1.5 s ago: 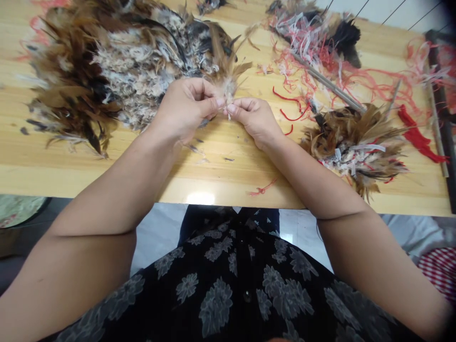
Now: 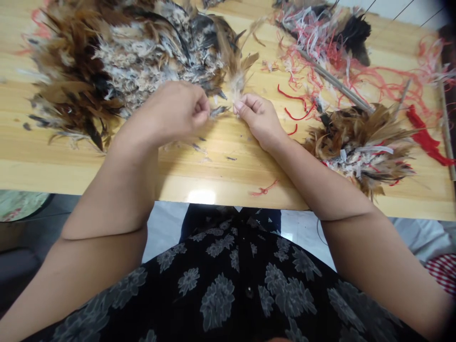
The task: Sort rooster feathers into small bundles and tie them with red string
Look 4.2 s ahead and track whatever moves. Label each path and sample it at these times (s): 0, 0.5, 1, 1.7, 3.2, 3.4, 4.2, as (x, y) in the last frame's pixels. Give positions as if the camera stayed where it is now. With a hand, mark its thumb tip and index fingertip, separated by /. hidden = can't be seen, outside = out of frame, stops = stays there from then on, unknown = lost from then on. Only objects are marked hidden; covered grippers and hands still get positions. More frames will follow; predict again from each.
small bundle of brown feathers: (237, 76) (238, 75) (233, 78) (230, 79) (214, 70) (214, 71) (222, 75)
dark slender feather: (217, 111) (219, 86) (214, 81) hidden hidden hidden hidden
left hand: (205, 119)/(198, 116) (228, 94)/(212, 89) (236, 95)/(211, 95) (240, 95)/(211, 88) (234, 83)/(210, 97) (235, 87)/(215, 100) (241, 93)/(223, 106)

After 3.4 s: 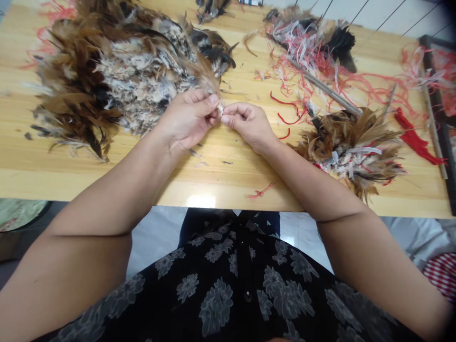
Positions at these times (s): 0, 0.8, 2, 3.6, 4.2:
small bundle of brown feathers: (209, 81) (216, 84) (221, 86) (212, 83) (214, 84)
left hand: (229, 95)/(211, 107) (235, 101)/(218, 113) (237, 105)/(214, 106) (230, 96)/(211, 99) (231, 101)/(211, 105)

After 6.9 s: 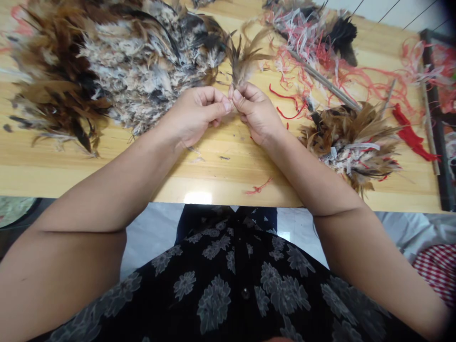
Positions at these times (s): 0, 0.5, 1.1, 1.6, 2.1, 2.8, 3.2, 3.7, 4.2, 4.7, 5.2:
small bundle of brown feathers: (239, 70) (252, 63) (248, 69) (241, 69) (238, 69) (229, 74) (221, 76) (226, 75) (219, 78) stops
brown feather with gray down: hidden hidden hidden (192, 114) (211, 90) (217, 86) (214, 83) (210, 80) hidden hidden hidden
left hand: (237, 108)/(222, 110) (223, 111)/(217, 110) (195, 105)/(180, 108) (185, 128)/(177, 124) (200, 112)/(200, 107) (231, 104)/(206, 95) (228, 106)/(210, 100) (229, 99)/(203, 96) (228, 98)/(204, 97) (224, 106)/(202, 102) (232, 108)/(210, 105)
right hand: (222, 93)/(234, 98) (232, 86)/(241, 88) (226, 92)/(240, 98) (225, 93)/(238, 104) (215, 90)/(236, 105) (204, 89)/(230, 107) (206, 99)/(220, 112) (207, 89)/(221, 107) (201, 96)/(218, 111) (200, 102)/(221, 114) (200, 106)/(223, 117)

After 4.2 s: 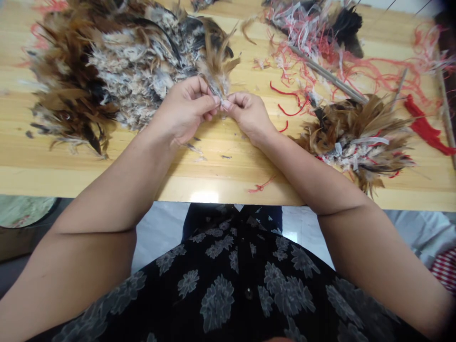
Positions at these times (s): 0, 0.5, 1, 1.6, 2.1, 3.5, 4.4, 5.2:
left hand: (228, 98)/(205, 98) (225, 106)/(204, 103) (232, 107)/(211, 105) (231, 102)/(210, 104) (229, 105)/(212, 99) (221, 93)/(203, 88) (211, 102)/(206, 96) (213, 118)/(198, 111)
right hand: (202, 97)/(220, 111) (202, 103)/(222, 114) (202, 107)/(224, 116) (197, 104)/(221, 115) (198, 101)/(228, 112) (207, 92)/(232, 111) (208, 87)/(232, 108) (210, 91)/(233, 110)

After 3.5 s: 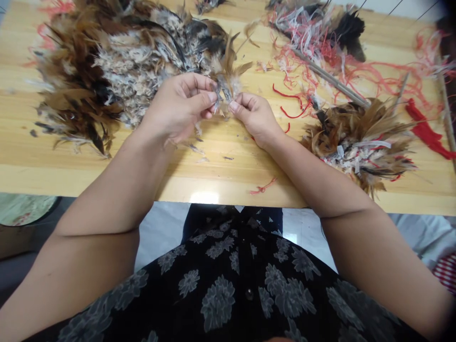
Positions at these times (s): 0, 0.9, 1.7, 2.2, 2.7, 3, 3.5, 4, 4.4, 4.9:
dark gray-brown feather: hidden (220, 103) (219, 111) (217, 100) (214, 77) (213, 74) (223, 74) (220, 77) (219, 78) hidden
left hand: (224, 94)/(206, 90) (214, 103)/(209, 97) (215, 120)/(200, 112) (208, 103)/(201, 102) (222, 90)/(206, 97) (230, 93)/(207, 97) (226, 92)/(203, 95) (234, 97)/(211, 98) (231, 98)/(208, 99) (234, 102)/(214, 101)

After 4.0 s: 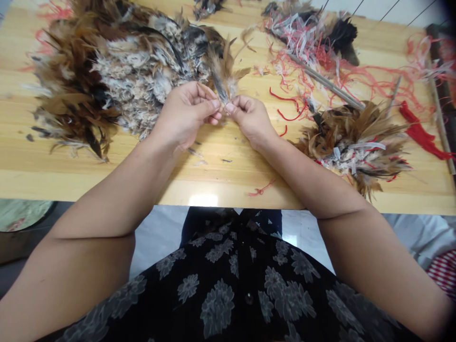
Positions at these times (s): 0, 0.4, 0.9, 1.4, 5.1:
small bundle of brown feathers: (224, 81) (223, 81) (223, 84) (223, 87) (210, 92)
left hand: (232, 100)/(209, 101) (229, 101)/(206, 102) (231, 105)/(212, 104) (237, 111)/(212, 111) unknown
right hand: (206, 99)/(230, 113) (205, 97)/(230, 113) (203, 103)/(226, 117) (203, 112)/(226, 119) (207, 115)/(214, 115)

